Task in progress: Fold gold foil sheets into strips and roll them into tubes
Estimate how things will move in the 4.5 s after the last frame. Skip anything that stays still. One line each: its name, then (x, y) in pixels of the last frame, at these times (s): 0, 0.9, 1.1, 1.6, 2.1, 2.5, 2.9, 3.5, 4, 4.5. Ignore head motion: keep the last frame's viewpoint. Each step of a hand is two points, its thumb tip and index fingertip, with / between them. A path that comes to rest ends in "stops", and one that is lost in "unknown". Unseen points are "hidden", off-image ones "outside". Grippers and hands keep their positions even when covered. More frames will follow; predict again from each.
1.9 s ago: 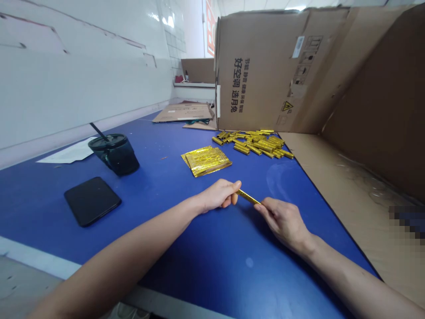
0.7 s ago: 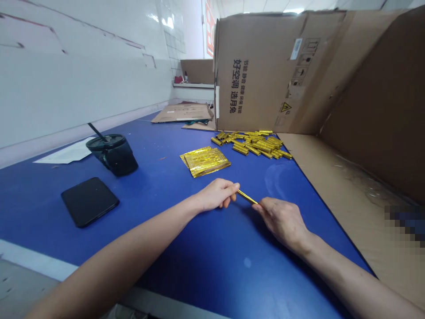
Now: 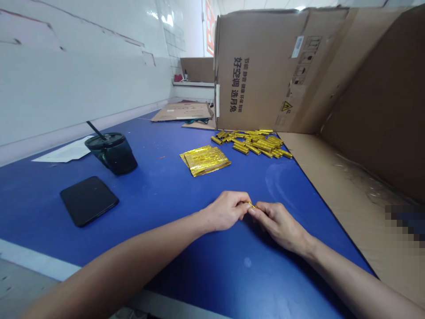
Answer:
folded gold foil strip: (252, 206) (252, 207) (254, 208) (248, 197) (252, 207) (248, 197) (249, 201) (246, 197) (247, 201) (248, 197)
left hand: (248, 204)/(247, 212) (248, 204)/(245, 210) (252, 207)/(248, 213) (243, 191)/(238, 195) (249, 206)/(248, 213) (244, 195)/(242, 201) (243, 194)/(238, 204) (239, 188)/(237, 195) (244, 197)/(241, 203) (240, 189)/(238, 196)
right hand: (250, 209)/(259, 224) (251, 211)/(255, 218) (251, 211)/(260, 225) (257, 205)/(265, 219) (250, 211)/(252, 219) (254, 204)/(261, 220) (253, 207)/(261, 215) (256, 203)/(263, 218) (252, 208)/(255, 213) (256, 203)/(263, 218)

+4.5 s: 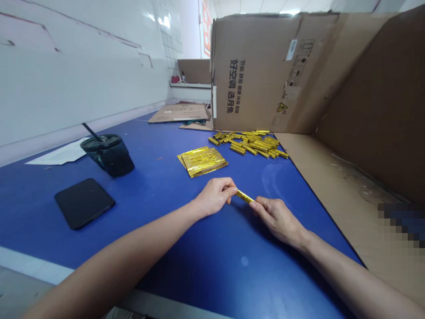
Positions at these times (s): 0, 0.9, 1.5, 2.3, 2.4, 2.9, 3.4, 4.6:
folded gold foil strip: (244, 197) (241, 195) (247, 194) (244, 197) (243, 197) (246, 202) (244, 210) (242, 227)
left hand: (236, 190)/(235, 196) (234, 182)/(227, 194) (239, 184)/(233, 191) (241, 191)/(237, 190) (241, 192)/(238, 191) (242, 194)/(240, 197) (243, 200)/(242, 205) (255, 222)/(250, 224)
right hand: (252, 203)/(260, 218) (251, 203)/(259, 216) (254, 201)/(258, 212) (251, 202)/(251, 204) (253, 201)/(251, 204) (251, 202)/(253, 204) (249, 205)/(255, 219) (250, 208)/(263, 222)

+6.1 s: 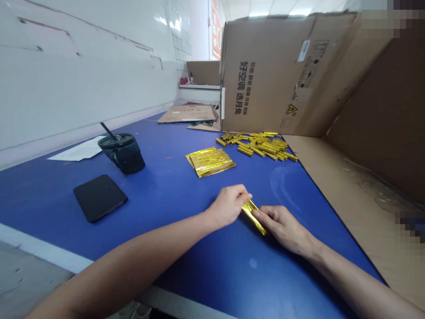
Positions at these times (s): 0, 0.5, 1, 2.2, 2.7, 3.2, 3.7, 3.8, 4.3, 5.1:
folded gold foil strip: (253, 215) (250, 207) (255, 232) (257, 200) (255, 204) (251, 197) (257, 210) (258, 211) (265, 218) (271, 231)
left hand: (250, 195)/(247, 204) (249, 190)/(243, 197) (260, 223)/(258, 224) (250, 195)/(245, 204) (254, 206)/(255, 201) (247, 193)/(249, 194) (253, 205)/(258, 192) (253, 206)/(260, 194) (259, 216)/(261, 200) (259, 209)/(258, 209)
right hand: (254, 211)/(266, 228) (254, 213)/(265, 227) (256, 210)/(261, 219) (269, 195)/(272, 210) (265, 198)/(272, 215) (267, 198)/(269, 194) (267, 197)/(266, 199) (268, 197)/(267, 200) (269, 195)/(265, 199) (264, 203)/(266, 211)

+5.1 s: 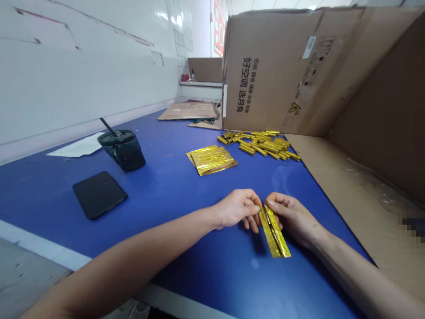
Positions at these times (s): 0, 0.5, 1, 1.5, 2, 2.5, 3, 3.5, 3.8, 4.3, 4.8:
folded gold foil strip: (274, 230) (270, 234) (265, 221) (251, 209) (248, 205) (248, 206) (251, 206) (257, 202) (259, 203) (255, 197) (250, 189)
left hand: (261, 208)/(261, 208) (267, 215)/(261, 211) (262, 217)/(262, 203) (251, 202)/(255, 195) (251, 196)/(254, 191) (247, 192)/(252, 190) (248, 198)/(256, 190) (248, 206)/(266, 193) (249, 209)/(269, 193) (251, 204)/(264, 194) (249, 201)/(260, 188)
right hand: (267, 202)/(269, 211) (267, 203)/(269, 212) (269, 197)/(270, 204) (263, 199)/(262, 203) (258, 192)/(259, 198) (253, 192)/(257, 199) (257, 193)/(259, 198) (262, 188)/(267, 194) (264, 187)/(267, 192) (261, 188)/(263, 190) (252, 202)/(251, 186)

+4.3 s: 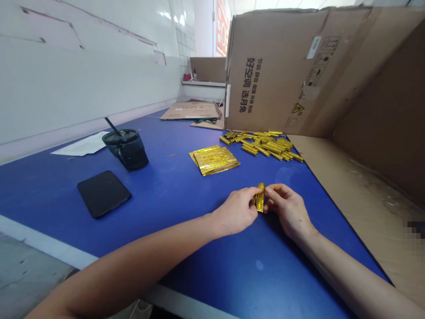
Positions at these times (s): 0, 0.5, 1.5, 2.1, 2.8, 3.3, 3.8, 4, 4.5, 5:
folded gold foil strip: (260, 198) (254, 190) (258, 192) (255, 199) (255, 199) (255, 200) (257, 194) (258, 194) (258, 195) (255, 197)
left hand: (255, 205)/(268, 195) (254, 202)/(264, 189) (255, 198)/(266, 188) (254, 201)/(265, 188) (249, 202)/(260, 184) (249, 203)/(267, 184) (263, 199)/(261, 188) (256, 194)/(260, 192) stops
right hand: (266, 189)/(268, 191) (256, 203)/(255, 187) (263, 198)/(255, 192) (262, 199)/(257, 198) (262, 199)/(258, 203) (261, 200)/(259, 201) (264, 194)/(264, 197) (263, 196)/(260, 194) (263, 195)/(259, 198) (261, 197)/(257, 195)

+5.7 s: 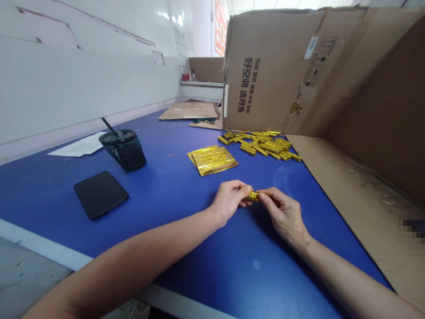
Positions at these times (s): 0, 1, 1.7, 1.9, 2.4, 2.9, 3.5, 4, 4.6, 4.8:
left hand: (253, 189)/(254, 193) (252, 195)/(249, 197) (249, 196)/(246, 198) (248, 196)/(245, 198) (246, 197)/(250, 195) (254, 190)/(249, 194) (254, 192)/(249, 195) (254, 191)/(251, 190) stops
right hand: (261, 196)/(255, 198) (256, 199)/(252, 190) (256, 200)/(249, 203) (254, 201)/(247, 198) (254, 200)/(248, 201) (256, 196)/(250, 199) (258, 196)/(252, 201) (258, 194)/(252, 197) stops

